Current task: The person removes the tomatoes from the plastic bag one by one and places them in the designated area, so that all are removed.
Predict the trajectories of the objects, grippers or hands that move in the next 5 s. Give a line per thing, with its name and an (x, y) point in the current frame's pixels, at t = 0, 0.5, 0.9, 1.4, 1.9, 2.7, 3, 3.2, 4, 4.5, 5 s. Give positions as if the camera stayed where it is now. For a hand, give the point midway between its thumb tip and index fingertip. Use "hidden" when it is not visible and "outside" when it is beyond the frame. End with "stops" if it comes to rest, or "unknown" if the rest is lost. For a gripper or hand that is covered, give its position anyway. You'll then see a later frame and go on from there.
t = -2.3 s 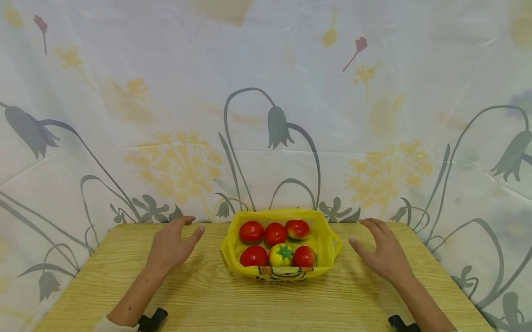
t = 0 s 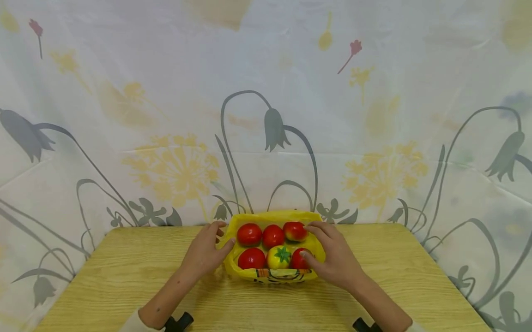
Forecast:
red tomato: (300, 259) (300, 259) (300, 259) (300, 259) (300, 259) (302, 262) (303, 261) (303, 260) (305, 249) (307, 245) (310, 240)
right hand: (304, 240) (295, 243) (292, 242) (294, 250) (296, 257) (298, 263) (299, 263) (299, 261) (301, 247) (303, 244) (306, 239)

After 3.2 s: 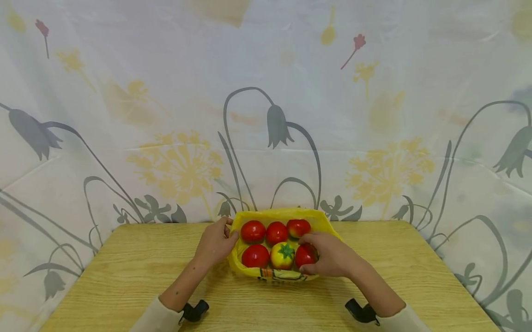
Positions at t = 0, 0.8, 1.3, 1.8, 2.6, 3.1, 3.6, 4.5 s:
red tomato: (306, 256) (308, 246) (310, 241) (313, 237) (321, 228) (330, 218) (342, 213) (346, 219)
right hand: (302, 258) (304, 244) (307, 241) (310, 236) (318, 226) (331, 215) (341, 210) (346, 216)

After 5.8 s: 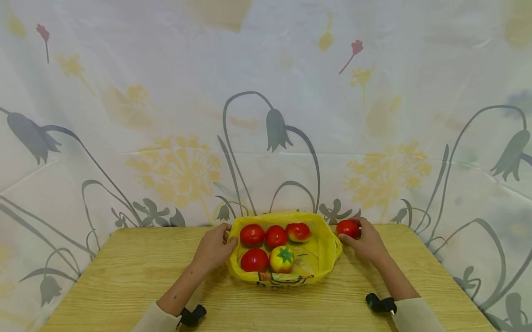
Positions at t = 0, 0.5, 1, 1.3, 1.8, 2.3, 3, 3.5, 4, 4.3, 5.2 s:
right hand: (347, 227) (348, 228) (350, 223) (348, 218) (339, 215) (326, 219) (309, 229) (298, 238) (289, 246) (286, 250) (277, 256)

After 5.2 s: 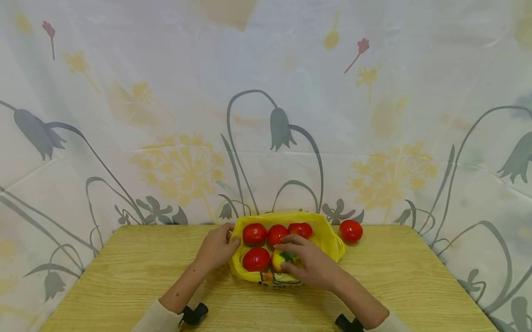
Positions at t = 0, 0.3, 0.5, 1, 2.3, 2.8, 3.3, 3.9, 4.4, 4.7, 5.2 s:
yellow tomato with green stem: (284, 260) (285, 260) (285, 261) (287, 261) (289, 256) (295, 249) (303, 241) (315, 231) (325, 226) (330, 224) (339, 220)
right hand: (279, 256) (281, 258) (282, 260) (284, 263) (288, 257) (293, 250) (301, 242) (313, 233) (322, 227) (328, 224) (337, 221)

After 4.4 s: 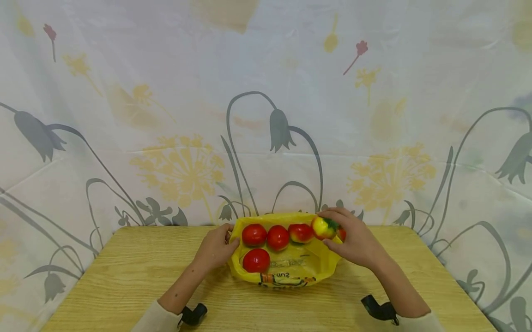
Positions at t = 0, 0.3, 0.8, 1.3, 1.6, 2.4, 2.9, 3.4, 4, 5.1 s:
yellow tomato with green stem: (324, 227) (329, 224) (338, 221) (346, 219) (350, 219) (360, 219) (366, 220) (371, 221) (375, 227) (375, 231)
right hand: (322, 227) (327, 225) (336, 221) (343, 220) (347, 218) (356, 219) (363, 219) (368, 221) (372, 225) (372, 228)

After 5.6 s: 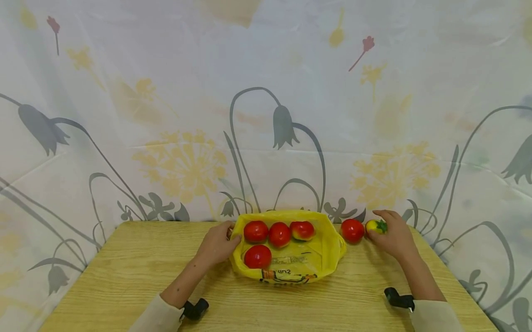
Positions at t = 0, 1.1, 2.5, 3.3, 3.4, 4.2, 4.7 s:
right hand: (372, 221) (348, 215) (304, 230) (285, 244) (284, 244) (273, 248) (263, 248)

